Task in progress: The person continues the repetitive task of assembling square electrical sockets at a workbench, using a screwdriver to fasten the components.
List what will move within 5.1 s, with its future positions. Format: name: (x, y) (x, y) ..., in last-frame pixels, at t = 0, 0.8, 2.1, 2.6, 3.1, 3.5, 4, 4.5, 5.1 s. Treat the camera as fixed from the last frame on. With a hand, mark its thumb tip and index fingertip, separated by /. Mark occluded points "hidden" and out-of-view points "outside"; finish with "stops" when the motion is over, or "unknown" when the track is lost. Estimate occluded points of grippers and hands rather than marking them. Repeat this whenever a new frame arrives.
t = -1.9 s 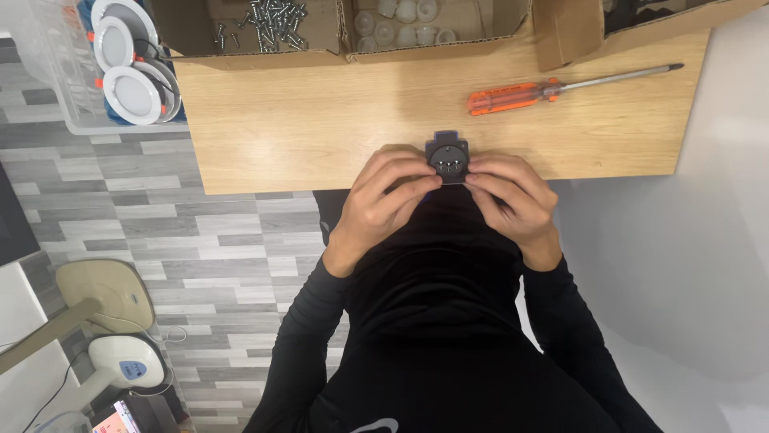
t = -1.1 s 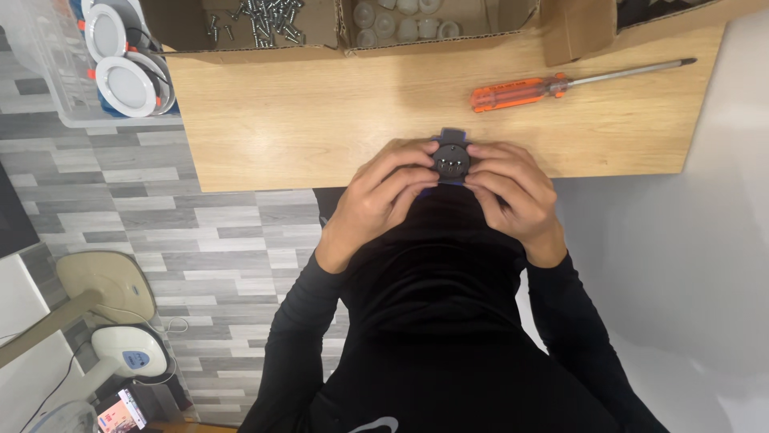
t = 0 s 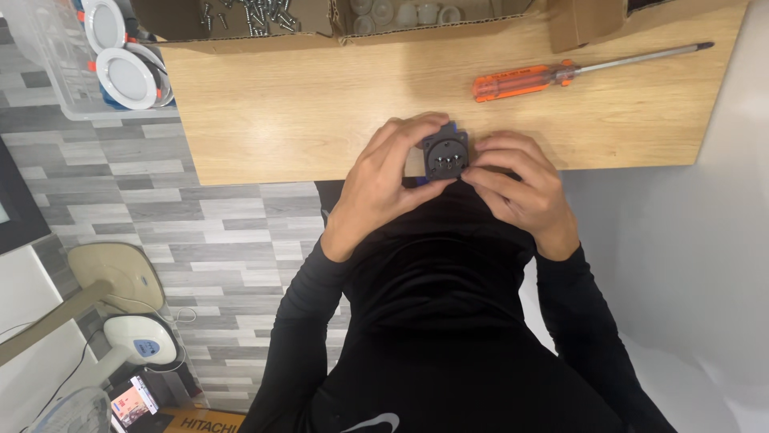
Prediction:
blue and black socket with lid: (446, 154) (446, 152) (430, 187) (407, 198) (383, 204) (370, 190) (365, 168) (390, 192) (445, 179)
white square socket housing: hidden hidden hidden hidden outside (508, 155) (444, 160) (439, 154) (441, 163)
left hand: (455, 176)/(444, 121) (457, 175)/(443, 122) (432, 172)/(415, 123) (433, 173)/(414, 121) (424, 182)/(401, 119) (403, 173)/(378, 106) (361, 150)/(368, 100) (414, 193)/(377, 111) (458, 194)/(456, 131)

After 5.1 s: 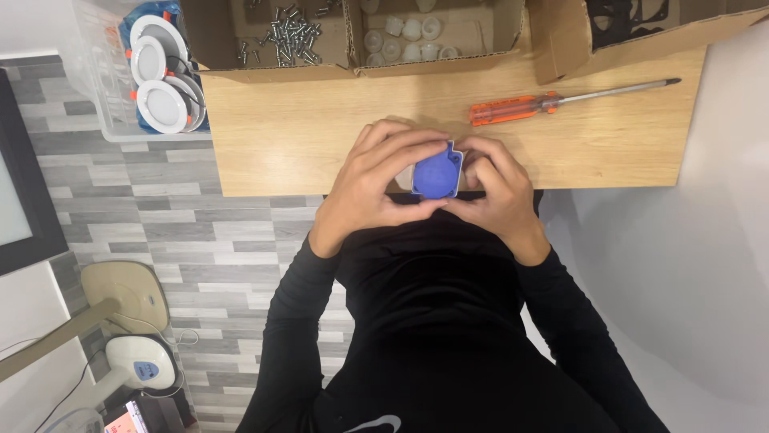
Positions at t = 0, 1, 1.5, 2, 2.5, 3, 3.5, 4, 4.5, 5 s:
blue and black socket with lid: (436, 174) (438, 175) (441, 185) (439, 184) (440, 201) (440, 201) (440, 175) (418, 164) (423, 177) (437, 197)
white square socket housing: (439, 176) (442, 175) (439, 171) (437, 172) (437, 180) (438, 177) (439, 174) (414, 165) (424, 173) (444, 167)
small white plastic plug: hidden hidden hidden hidden hidden (504, 165) (498, 154) (469, 160) (461, 170) (472, 173)
left hand: (453, 202)/(450, 145) (456, 199)/(458, 150) (482, 46)/outside (520, 7)/(429, 27) (521, 115)/(479, 37) (489, 235)/(499, 175) (469, 198)/(436, 163) (428, 184)/(420, 139) (434, 194)/(424, 149) (444, 201)/(441, 176)
right hand: (428, 189)/(477, 190) (434, 183)/(481, 193) (428, 201)/(483, 197) (433, 202)/(481, 196) (463, 193)/(479, 170) (497, 173)/(514, 158) (497, 162)/(507, 143) (468, 167)/(477, 149) (459, 174)/(463, 159) (472, 177)/(474, 163)

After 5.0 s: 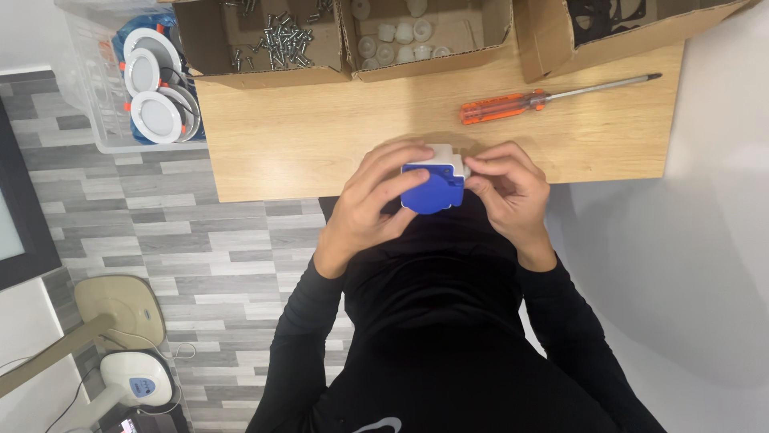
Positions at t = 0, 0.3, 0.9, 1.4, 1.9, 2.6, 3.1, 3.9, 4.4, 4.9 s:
blue and black socket with lid: (433, 190) (453, 204) (444, 211) (437, 210) (438, 191) (440, 180) (442, 173) (444, 170) (437, 180) (437, 180)
white square socket housing: (439, 162) (456, 169) (455, 181) (448, 178) (439, 184) (436, 179) (438, 171) (440, 169) (431, 178) (431, 178)
orange-handled screwdriver: (537, 100) (537, 100) (537, 100) (537, 100) (537, 100) (594, 112) (377, 49) (361, 25) (533, 55) (565, 96)
small silver screw: hidden hidden hidden hidden hidden hidden hidden hidden (297, 69) (338, 113)
left hand: (440, 195)/(436, 171) (454, 208)/(457, 191) (450, 220)/(445, 193) (446, 215)/(439, 193) (445, 202)/(440, 171) (448, 199)/(439, 158) (443, 191)/(446, 156) (439, 193)/(448, 154) (329, 142)/(319, 115) (349, 116)/(343, 94)
right hand: (466, 174)/(468, 160) (499, 168)/(481, 177) (485, 207)/(485, 189) (480, 199)/(478, 185) (484, 129)/(492, 102) (634, 143)/(641, 107) (392, 72)/(419, 41) (371, 46)/(405, 11) (602, 83)/(711, 33) (652, 129)/(763, 43)

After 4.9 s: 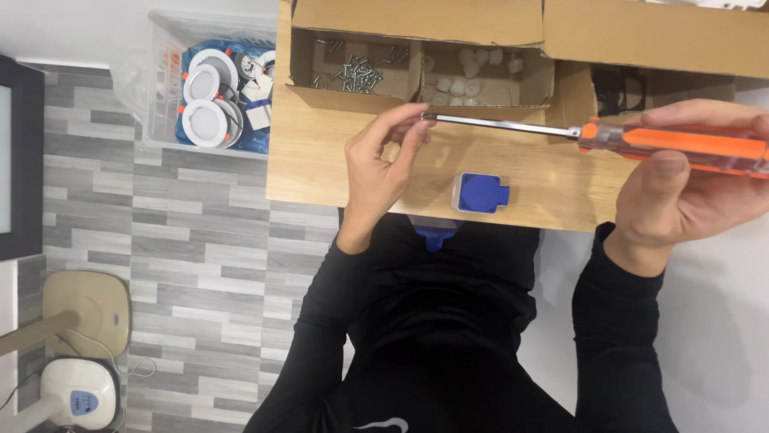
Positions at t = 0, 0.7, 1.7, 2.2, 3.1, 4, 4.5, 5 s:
orange-handled screwdriver: (598, 136) (632, 147) (600, 179) (582, 173) (579, 190) (574, 192) (567, 191) (570, 206)
small silver screw: (424, 117) (456, 147) (538, 190) (539, 187) hidden hidden hidden hidden
left hand: (425, 125)/(425, 107) (454, 152)/(457, 144) (486, 212)/(506, 191) (495, 214)/(507, 189) stops
right hand: (677, 153)/(753, 101) (726, 159)/(705, 124) (620, 174)/(707, 108) (586, 188)/(661, 104) (604, 212)/(631, 148) (601, 214)/(593, 162) (515, 199)/(594, 164) (600, 222)/(602, 184)

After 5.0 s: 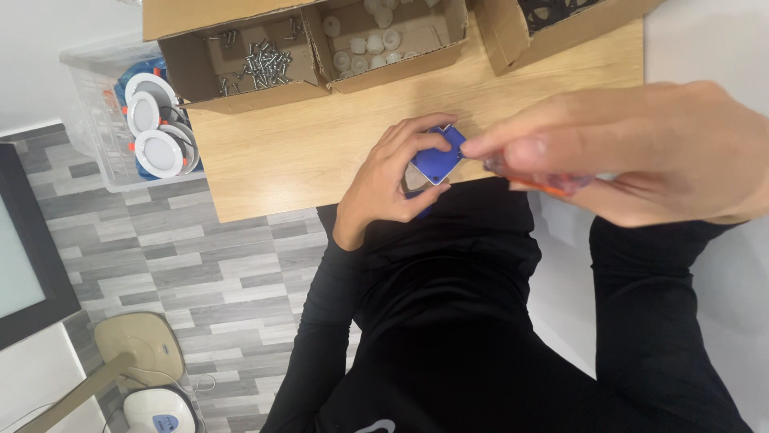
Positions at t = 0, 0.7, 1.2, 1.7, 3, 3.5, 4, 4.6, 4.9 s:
blue and black socket with lid: (439, 155) (442, 154) (443, 155) (439, 164) (430, 154) (424, 153) (420, 151) (408, 152) (407, 154)
white square socket housing: (429, 166) (432, 164) (432, 166) (432, 170) (422, 164) (420, 159) (415, 158) (401, 157) (403, 158)
orange-handled screwdriver: (501, 164) (498, 154) (498, 150) (547, 190) (497, 139) (431, 41) (285, 40) (330, 42) (377, 42)
left hand: (450, 182)/(449, 148) (450, 180)/(450, 147) (452, 181)/(452, 147) (451, 181)/(453, 131) (449, 182)/(444, 146) (447, 181)/(438, 134) (449, 179)/(433, 120) (440, 176)/(415, 119) (407, 162)/(386, 119)
right hand: (539, 173)/(510, 141) (508, 160)/(486, 134) (440, 155)/(480, 99) (554, 181)/(478, 175) (490, 166)/(500, 115) (493, 44)/outside (311, 46)/(299, 10) (378, 44)/(397, 3) (442, 39)/outside

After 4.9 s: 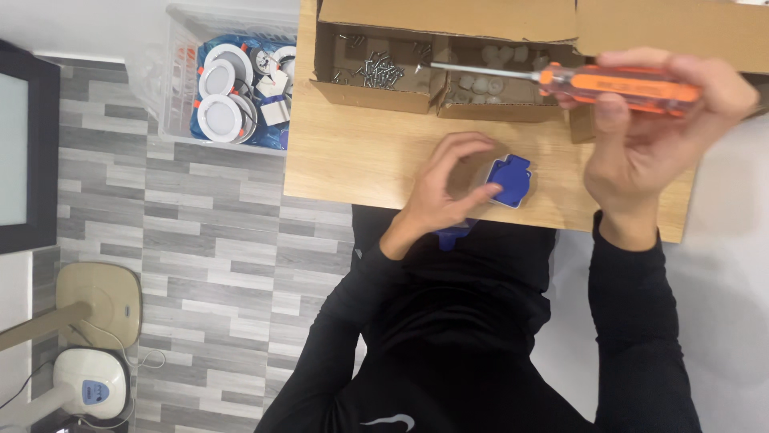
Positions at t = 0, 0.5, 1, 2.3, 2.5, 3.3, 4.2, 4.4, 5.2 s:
white square socket housing: (503, 183) (501, 185) (501, 185) (502, 191) (500, 196) stops
orange-handled screwdriver: (556, 81) (625, 145) (625, 158) (665, 191) (658, 182) (633, 176) (622, 194) (612, 192) (613, 206)
small silver screw: (419, 67) (434, 130) (441, 143) (569, 197) (571, 193) (564, 186) (567, 182) (554, 187) (544, 190)
left hand: (499, 188)/(492, 147) (434, 146)/(429, 116) (444, 149)/(443, 138) (501, 207)/(524, 173) (521, 214)/(527, 170) stops
right hand: (618, 93)/(674, 68) (716, 160)/(691, 131) (715, 175)/(687, 143) (720, 190)/outside (704, 181)/outside (651, 180)/(726, 118) (653, 220)/(717, 157) (635, 222)/(640, 169) (659, 231)/(629, 180)

